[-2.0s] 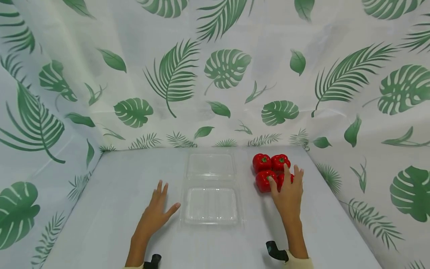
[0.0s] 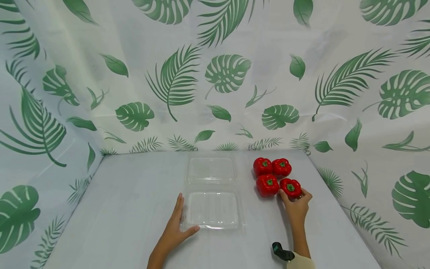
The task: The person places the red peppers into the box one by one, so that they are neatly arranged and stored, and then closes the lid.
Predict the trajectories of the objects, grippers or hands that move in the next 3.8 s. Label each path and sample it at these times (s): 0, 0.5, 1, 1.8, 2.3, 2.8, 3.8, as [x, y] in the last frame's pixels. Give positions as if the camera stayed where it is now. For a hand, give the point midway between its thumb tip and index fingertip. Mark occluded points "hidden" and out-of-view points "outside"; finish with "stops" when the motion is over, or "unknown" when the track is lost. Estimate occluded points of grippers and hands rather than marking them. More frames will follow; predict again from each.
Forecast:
red bell pepper: [290, 188] [293, 190] [295, 190] [302, 190] [299, 185] [287, 178] [231, 186]
right hand: [298, 188] [301, 189] [304, 190] [310, 185] [308, 179] [296, 172] [236, 184]

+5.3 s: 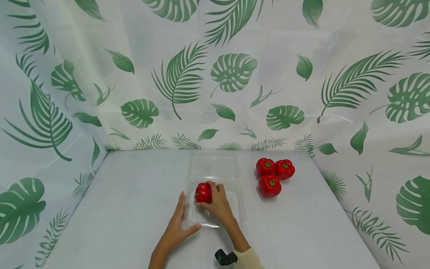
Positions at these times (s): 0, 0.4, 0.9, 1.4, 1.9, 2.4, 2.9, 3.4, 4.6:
right hand: [209, 192] [210, 193] [211, 193] [208, 192] [208, 191] [209, 191] [209, 191] [209, 192] [218, 189]

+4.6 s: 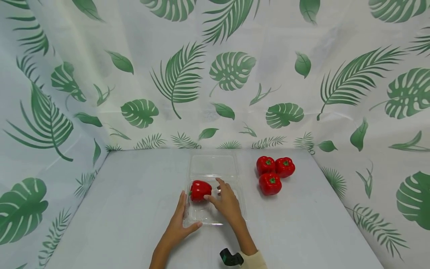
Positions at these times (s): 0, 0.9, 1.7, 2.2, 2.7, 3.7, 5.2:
red bell pepper: [270, 184] [270, 184] [270, 183] [271, 183] [270, 183] [267, 183] [241, 182]
right hand: [218, 187] [278, 175] [278, 184] [278, 184] [279, 184] [273, 181] [251, 181]

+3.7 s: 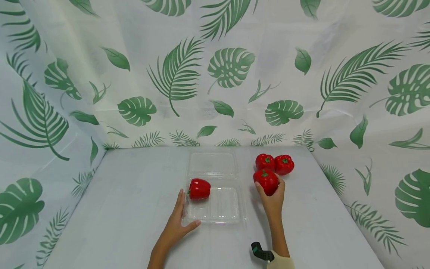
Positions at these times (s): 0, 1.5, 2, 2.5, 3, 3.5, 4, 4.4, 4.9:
red bell pepper: [266, 181] [240, 180] [232, 183] [230, 185] [228, 188] stops
right hand: [272, 179] [250, 179] [241, 182] [237, 183] [235, 186] [234, 188] stops

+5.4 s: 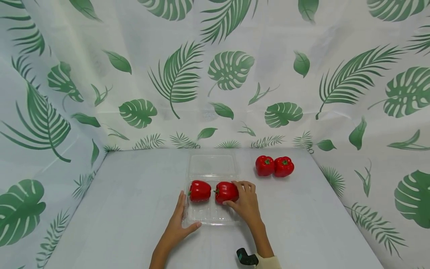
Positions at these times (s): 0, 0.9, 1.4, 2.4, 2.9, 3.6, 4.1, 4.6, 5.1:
red bell pepper: [284, 167] [284, 167] [284, 167] [284, 167] [285, 165] [287, 168] [291, 172] [292, 177] [293, 181]
right hand: [236, 192] [235, 190] [240, 187] [291, 173] [290, 168] [294, 169] [299, 172] [300, 175] [300, 179]

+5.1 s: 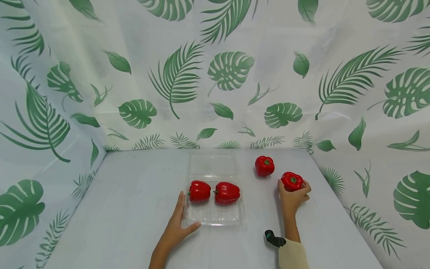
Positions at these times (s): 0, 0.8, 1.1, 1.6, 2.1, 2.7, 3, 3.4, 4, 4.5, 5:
red bell pepper: [292, 182] [289, 184] [287, 183] [281, 183] [268, 180] [258, 180] [248, 182] [237, 187] [224, 194] [210, 202] [205, 205]
right hand: [299, 180] [295, 180] [294, 179] [288, 178] [277, 177] [266, 179] [257, 183] [246, 186] [231, 193] [217, 200] [210, 203]

